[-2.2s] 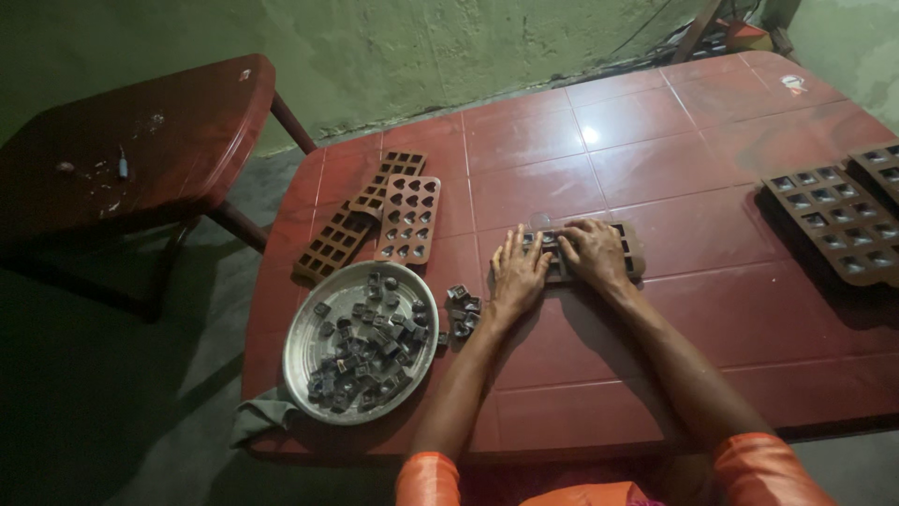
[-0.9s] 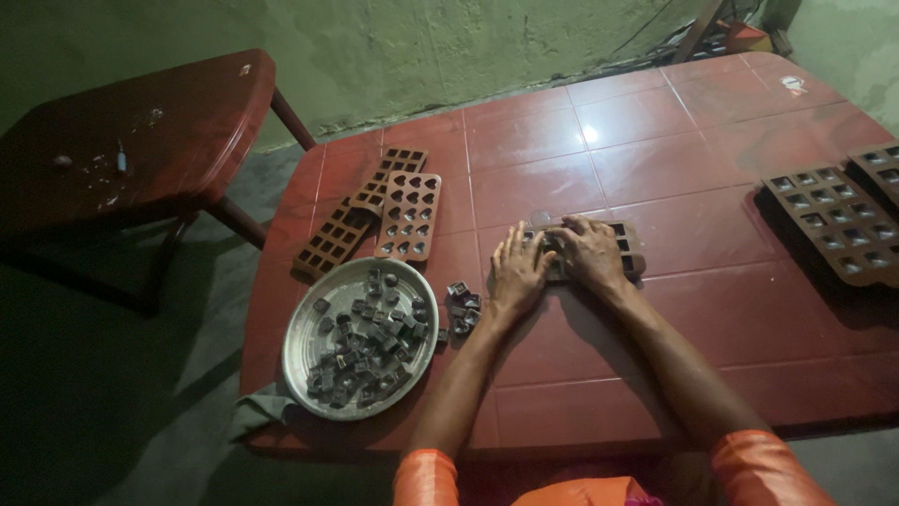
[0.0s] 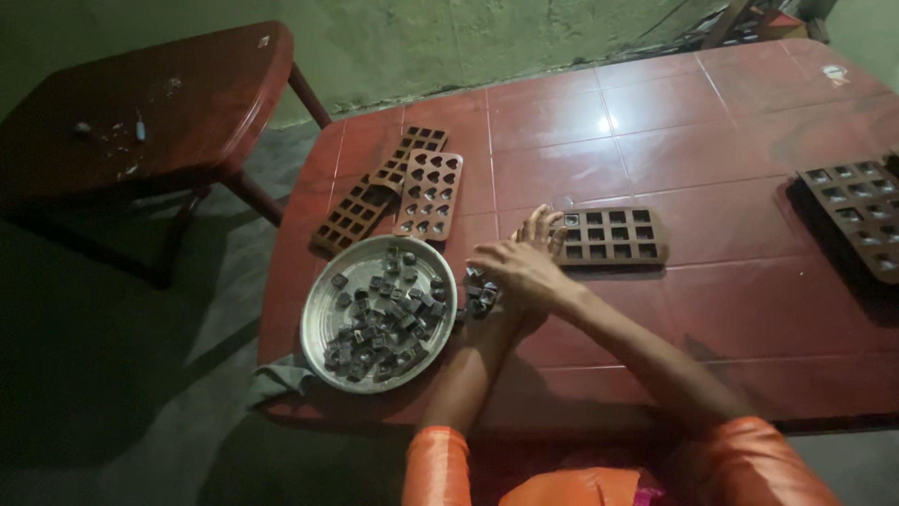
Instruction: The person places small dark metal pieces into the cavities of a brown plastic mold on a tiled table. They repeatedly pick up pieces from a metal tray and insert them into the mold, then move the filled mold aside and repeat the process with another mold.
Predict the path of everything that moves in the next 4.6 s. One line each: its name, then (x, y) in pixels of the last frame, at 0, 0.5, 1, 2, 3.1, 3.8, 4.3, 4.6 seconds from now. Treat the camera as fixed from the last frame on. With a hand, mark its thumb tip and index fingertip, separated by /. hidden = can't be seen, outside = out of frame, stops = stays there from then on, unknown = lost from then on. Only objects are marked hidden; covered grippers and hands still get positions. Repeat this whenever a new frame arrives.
left hand: (559, 246)/(553, 216) (528, 220)/(511, 210) (571, 238)/(566, 211) (563, 232)/(553, 217) (556, 237)/(553, 230) (560, 237)/(556, 229) (550, 238)/(554, 227) (545, 239)/(558, 227)
right hand: (501, 279)/(473, 261) (502, 261)/(487, 239) (586, 231)/(574, 217) (580, 236)/(581, 217) (575, 239)/(578, 221) stops

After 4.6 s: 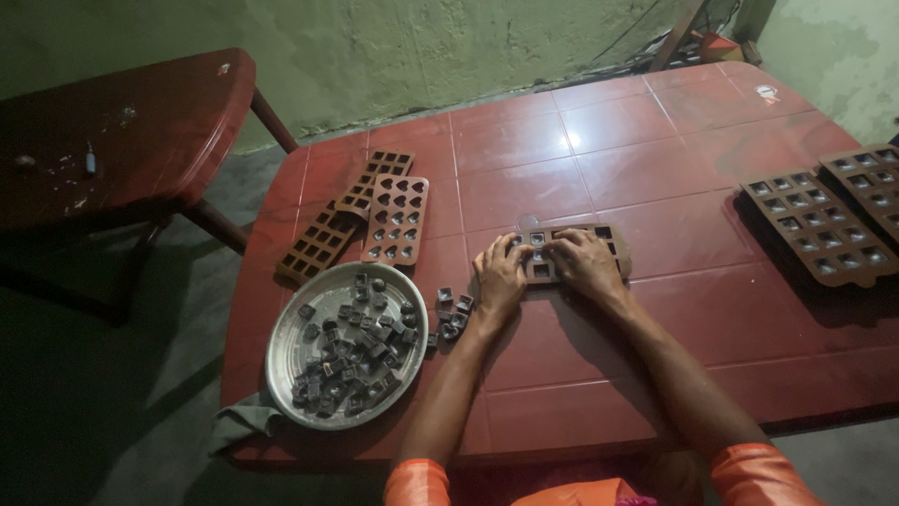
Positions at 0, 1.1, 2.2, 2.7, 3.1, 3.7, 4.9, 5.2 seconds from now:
small square metal piece: hidden hidden hidden hidden hidden (458, 300) (529, 233) (522, 233)
left hand: (517, 260)/(529, 248) (508, 256)/(518, 240) (486, 234)/(483, 224) (399, 362)/(386, 362) (395, 430)/(382, 434) (389, 437)/(375, 442) (521, 243)/(519, 225) (513, 237)/(511, 222)
right hand: (550, 254)/(547, 245) (541, 266)/(538, 249) (506, 289)/(496, 272) (461, 325)/(440, 308) (468, 323)/(451, 305) (469, 313)/(458, 295) (539, 226)/(532, 225) (535, 238)/(531, 218)

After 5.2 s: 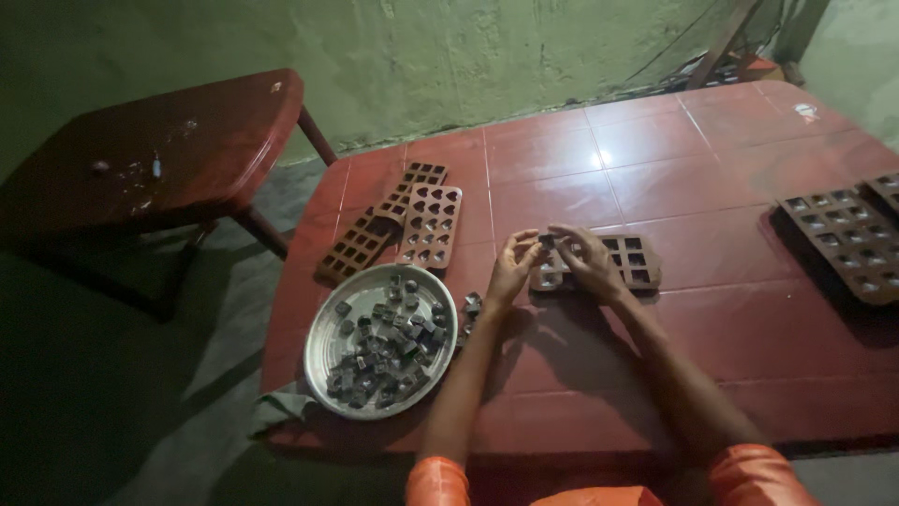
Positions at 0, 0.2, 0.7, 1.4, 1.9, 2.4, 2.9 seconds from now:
small square metal piece: (546, 242) (551, 248) (562, 269) stops
left hand: (537, 246)/(535, 232) (544, 252)/(542, 239) (558, 280)/(554, 259) (557, 287)/(552, 267) (558, 287)/(553, 267) (557, 287)/(553, 267) (557, 288)/(561, 270)
right hand: (559, 246)/(555, 227) (560, 257)/(556, 233) (573, 278)/(569, 257) (571, 284)/(568, 266) (571, 284)/(567, 266) (573, 283)/(568, 268) (592, 260)/(588, 253)

